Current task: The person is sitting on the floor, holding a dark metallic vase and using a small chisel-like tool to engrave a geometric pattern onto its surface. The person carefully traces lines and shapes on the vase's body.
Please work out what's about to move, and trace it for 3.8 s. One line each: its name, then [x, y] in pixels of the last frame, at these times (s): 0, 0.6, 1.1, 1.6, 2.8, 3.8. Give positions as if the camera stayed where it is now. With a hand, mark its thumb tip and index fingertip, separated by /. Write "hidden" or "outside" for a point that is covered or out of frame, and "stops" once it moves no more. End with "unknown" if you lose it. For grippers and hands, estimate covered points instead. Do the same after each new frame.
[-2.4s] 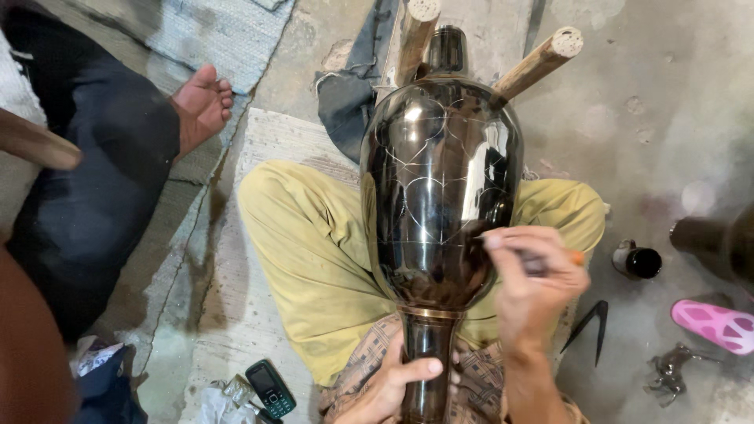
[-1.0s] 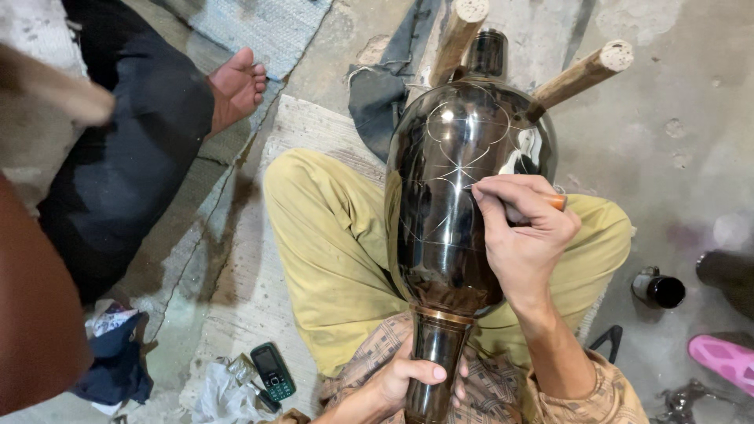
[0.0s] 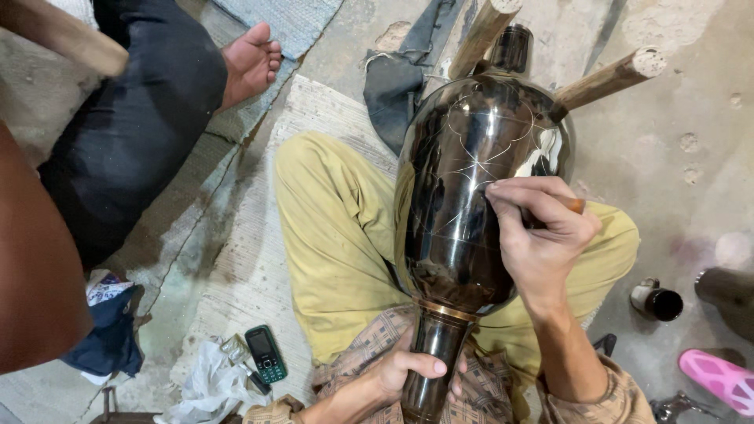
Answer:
right hand: [496, 191]/[495, 187] [496, 194]/[492, 191] [494, 197]/[491, 194] [498, 197]/[496, 195] [499, 205]/[495, 205] [501, 220]/[501, 221]

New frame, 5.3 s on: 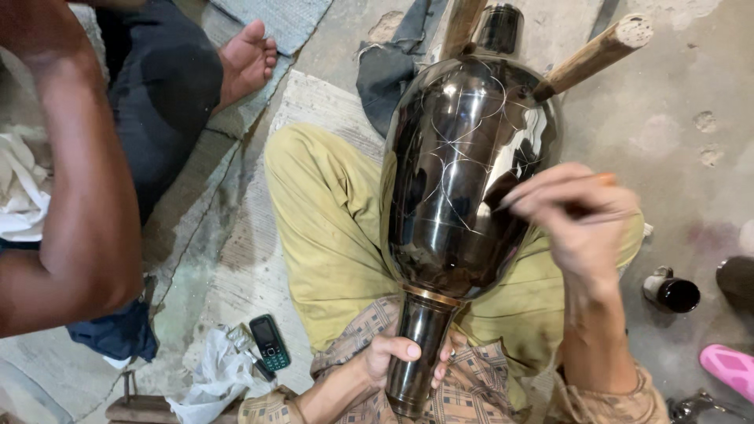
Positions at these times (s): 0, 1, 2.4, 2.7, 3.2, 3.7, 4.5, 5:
orange-handled engraving tool: [558, 194] [588, 188] [584, 207] [581, 215] [575, 226] [572, 231] [568, 234] [605, 234]
left hand: [416, 350]/[456, 335] [422, 349]/[467, 338] [426, 347]/[455, 345] [427, 347]/[456, 339] [429, 348]/[455, 337] [431, 348]/[456, 336] [430, 349]/[456, 332] [426, 353]/[454, 351]
right hand: [523, 206]/[530, 201] [540, 184]/[557, 186] [542, 195]/[557, 199] [540, 199]/[556, 204] [537, 206]/[550, 213] [534, 210]/[545, 219] [532, 211]/[542, 221] [591, 217]/[602, 216]

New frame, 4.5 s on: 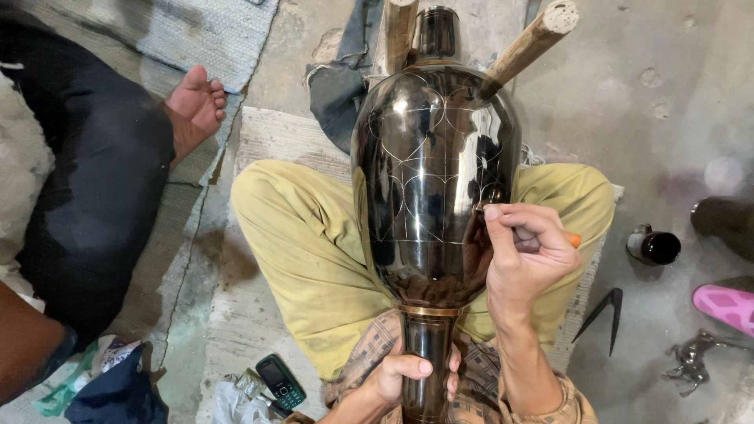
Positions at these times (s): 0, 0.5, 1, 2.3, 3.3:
orange-handled engraving tool: [530, 226] [565, 219] [528, 221] [516, 231] [506, 242]
left hand: [425, 364]/[450, 337] [422, 369]/[451, 358] [417, 369]/[449, 371] [416, 363]/[456, 340] [416, 368]/[459, 340]
right hand: [491, 209]/[503, 218] [548, 204]/[558, 202] [490, 208]/[503, 201] [476, 213]/[485, 212] [464, 224]/[473, 225]

